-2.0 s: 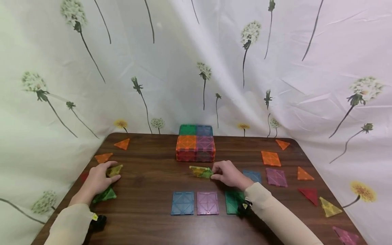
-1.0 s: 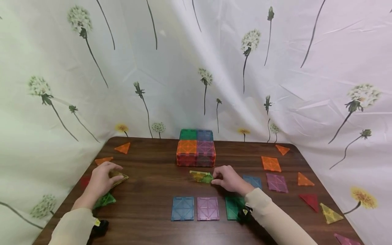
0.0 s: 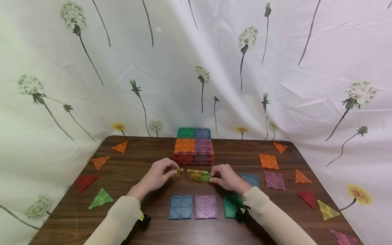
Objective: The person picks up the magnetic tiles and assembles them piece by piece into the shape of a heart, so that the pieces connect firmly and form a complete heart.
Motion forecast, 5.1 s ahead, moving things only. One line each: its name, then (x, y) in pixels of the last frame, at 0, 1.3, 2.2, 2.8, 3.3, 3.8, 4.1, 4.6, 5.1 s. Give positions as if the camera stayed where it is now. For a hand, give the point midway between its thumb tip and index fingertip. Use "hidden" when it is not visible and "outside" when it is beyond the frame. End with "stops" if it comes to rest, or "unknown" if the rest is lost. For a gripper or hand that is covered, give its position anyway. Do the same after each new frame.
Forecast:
yellow triangle tile: (176, 174) (190, 176) (195, 160) (219, 139) (226, 146) stops
joined yellow and green triangle tiles: (200, 176) (201, 175) (210, 164) (228, 147) (230, 152) stops
left hand: (170, 171) (181, 173) (172, 167) (168, 173) (164, 176) (161, 177) (156, 176) (123, 180) (107, 194)
right hand: (202, 180) (198, 174) (209, 163) (225, 147) (226, 153) (221, 153) (220, 153) (224, 154) (243, 154)

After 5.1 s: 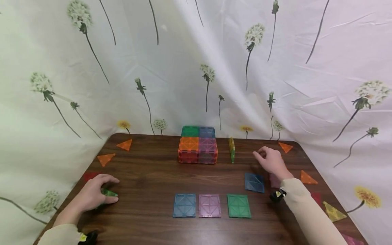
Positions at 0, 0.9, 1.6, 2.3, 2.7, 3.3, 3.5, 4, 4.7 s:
green triangle tile: (109, 194) (113, 191) (121, 183) (167, 178) (184, 175) (195, 176) stops
orange triangle tile: (307, 178) (303, 175) (307, 177) (279, 168) (253, 166) (215, 168) (209, 170) (201, 174) (202, 173)
left hand: (112, 191) (110, 191) (119, 181) (161, 177) (177, 172) (188, 172) stops
right hand: (248, 154) (293, 176) (296, 175) (270, 164) (243, 163) (209, 169) (204, 169) (196, 171) (204, 171)

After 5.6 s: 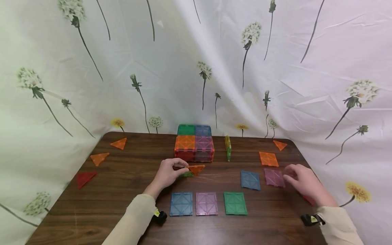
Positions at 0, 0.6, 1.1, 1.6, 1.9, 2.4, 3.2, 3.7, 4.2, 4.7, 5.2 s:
green triangle tile: (187, 174) (187, 174) (187, 173) (187, 173) (188, 174) (188, 174) (188, 174) (188, 174) (190, 174) (211, 146) (241, 132)
orange triangle tile: (196, 169) (197, 169) (196, 169) (196, 169) (196, 169) (196, 170) (197, 170) (197, 170) (197, 171) (221, 150) (246, 136)
red triangle tile: (308, 199) (304, 191) (306, 190) (268, 168) (240, 168) (213, 171) (205, 172) (205, 172) (206, 175) (230, 159) (248, 148)
left hand: (181, 168) (181, 168) (181, 167) (181, 168) (182, 168) (181, 168) (182, 168) (182, 168) (182, 168) (168, 170) (162, 171)
right hand: (275, 174) (293, 191) (297, 193) (263, 169) (234, 166) (207, 169) (198, 169) (196, 169) (197, 172) (224, 154) (243, 143)

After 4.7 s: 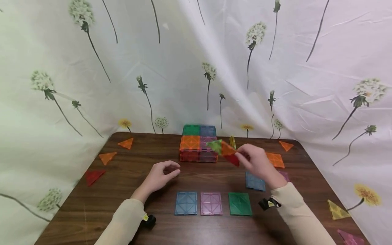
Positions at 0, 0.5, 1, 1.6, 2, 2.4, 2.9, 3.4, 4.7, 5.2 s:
green triangle tile: (215, 146) (246, 132) (241, 144) stops
orange triangle tile: (225, 150) (251, 137) (245, 145) stops
red triangle tile: (233, 159) (253, 148) (245, 156) (243, 157) (244, 157) (244, 153) stops
red triangle tile: (93, 177) (93, 177) (93, 177) (93, 177) (93, 177) (93, 177) (93, 177) hidden (107, 178) (113, 177)
orange triangle tile: (286, 146) (286, 146) (286, 146) (286, 146) (286, 146) (286, 146) (285, 145) (285, 145) (292, 155) (279, 149)
left hand: (172, 169) (167, 170) (165, 172) (164, 172) (163, 172) (156, 171) (119, 160) (100, 169) (104, 177) (111, 177)
right hand: (228, 155) (248, 143) (240, 151) (238, 150) (237, 150) (241, 149) (269, 144) (276, 146) (281, 153) (273, 149)

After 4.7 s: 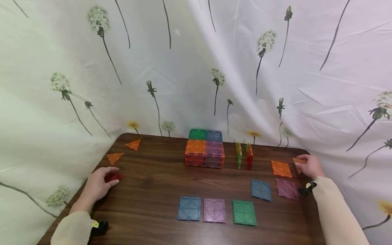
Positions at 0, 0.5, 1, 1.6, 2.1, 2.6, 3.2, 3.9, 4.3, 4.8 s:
red triangle tile: (114, 178) (119, 177) (125, 178) (132, 178) (143, 174) (168, 174) (192, 177) (200, 179) stops
orange triangle tile: (299, 164) (286, 157) (266, 159) (254, 165) (245, 170) (228, 174) (216, 172) (208, 178) stops
left hand: (111, 176) (117, 177) (123, 177) (130, 176) (140, 170) (163, 172) (187, 174) (196, 175) stops
right hand: (288, 162) (280, 158) (260, 159) (248, 164) (239, 168) (224, 172) (209, 171) (198, 174) stops

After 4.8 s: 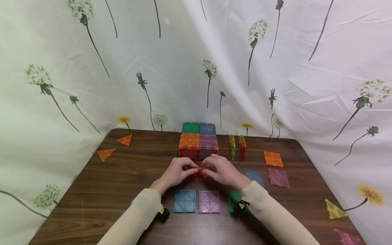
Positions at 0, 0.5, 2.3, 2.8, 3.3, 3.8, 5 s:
yellow triangle tile: (334, 210) (334, 210) hidden hidden (324, 202) (303, 183) (222, 174)
right hand: (195, 169) (221, 165) unknown

